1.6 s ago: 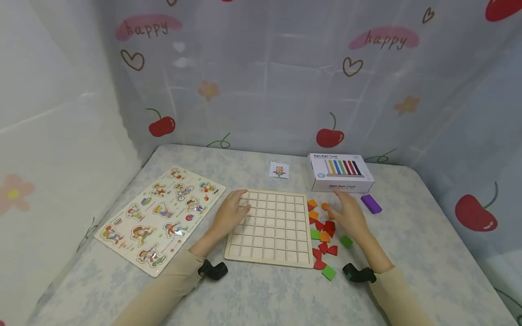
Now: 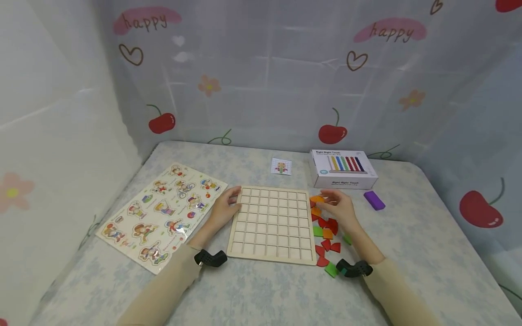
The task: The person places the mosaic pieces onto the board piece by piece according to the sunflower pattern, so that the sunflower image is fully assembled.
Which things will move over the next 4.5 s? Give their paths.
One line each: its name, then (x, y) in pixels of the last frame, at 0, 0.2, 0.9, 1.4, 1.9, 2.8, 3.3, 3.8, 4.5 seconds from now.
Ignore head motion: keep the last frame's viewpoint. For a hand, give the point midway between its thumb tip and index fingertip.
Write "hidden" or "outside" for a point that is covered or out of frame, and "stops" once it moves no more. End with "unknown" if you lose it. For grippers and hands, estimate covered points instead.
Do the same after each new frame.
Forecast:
orange square tile: (319, 199) (298, 195) (274, 200) stops
red triangle tile: hidden hidden hidden hidden hidden hidden (314, 205) (306, 204) (283, 200)
right hand: (321, 196) (299, 193) (274, 198) (275, 199) (278, 198) (314, 201) (316, 199) (309, 196) (285, 198)

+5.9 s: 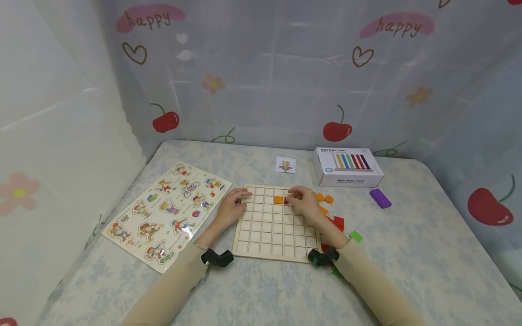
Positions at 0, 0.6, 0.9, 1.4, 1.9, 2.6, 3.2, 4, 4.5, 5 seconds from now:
red triangle tile: (338, 220) (338, 220) (339, 221) (339, 221) (312, 212) (271, 197) stops
right hand: (290, 196) (336, 208) (341, 223) (340, 223) (311, 208) (268, 195) (268, 196) (268, 195) (293, 190) (327, 192)

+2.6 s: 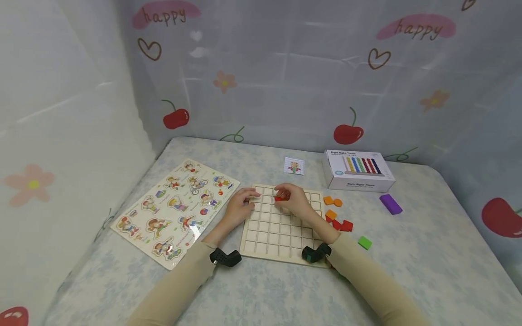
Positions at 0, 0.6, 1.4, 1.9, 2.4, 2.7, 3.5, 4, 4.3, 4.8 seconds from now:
orange square tile: (328, 200) (328, 200) (328, 200) (328, 200) (328, 200) (329, 200) (329, 197) (291, 203) (279, 208) (277, 208)
right hand: (276, 196) (276, 197) (277, 196) (302, 192) (336, 195) (334, 197) (330, 194) (293, 203) (279, 207) (278, 206)

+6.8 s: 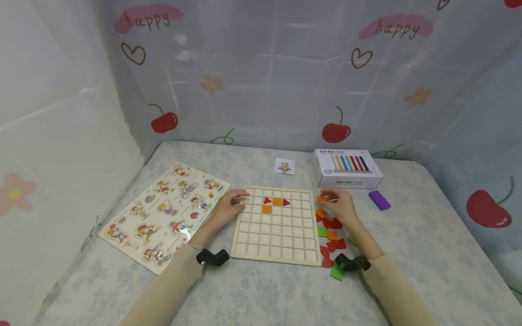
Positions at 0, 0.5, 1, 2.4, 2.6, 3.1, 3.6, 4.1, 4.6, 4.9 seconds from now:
orange round tile: (321, 198) (282, 209) (277, 210) stops
orange square tile: (321, 214) (321, 214) (321, 214) (324, 210) (325, 210) (301, 210) (288, 211) stops
right hand: (322, 197) (282, 208) (279, 208) (327, 207) (327, 207) (303, 208) (289, 210) (290, 210) (292, 208) (310, 206)

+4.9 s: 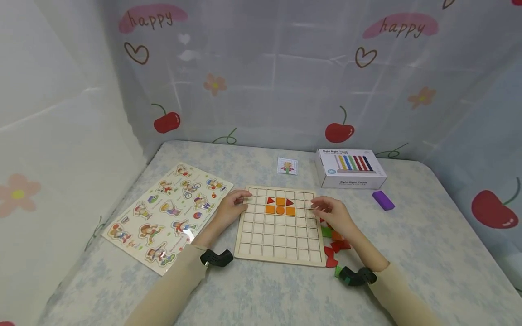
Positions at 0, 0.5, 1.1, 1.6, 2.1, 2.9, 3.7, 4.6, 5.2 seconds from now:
orange square tile: (337, 235) (337, 235) (337, 236) (336, 234) (297, 226) (279, 219) stops
right hand: (314, 207) (336, 221) (335, 232) (336, 229) (297, 225) (281, 217) (320, 212) stops

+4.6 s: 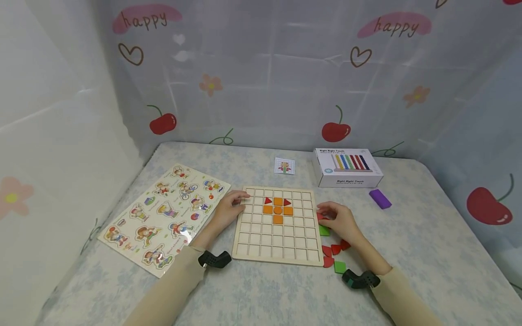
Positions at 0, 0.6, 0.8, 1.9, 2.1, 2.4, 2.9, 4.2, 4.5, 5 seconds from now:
red triangle tile: (320, 216) (320, 217) (319, 217) (319, 217) (319, 216) (310, 215) (271, 216) stops
right hand: (320, 214) (320, 214) (319, 214) (316, 215) (317, 214) (306, 211) (270, 214) stops

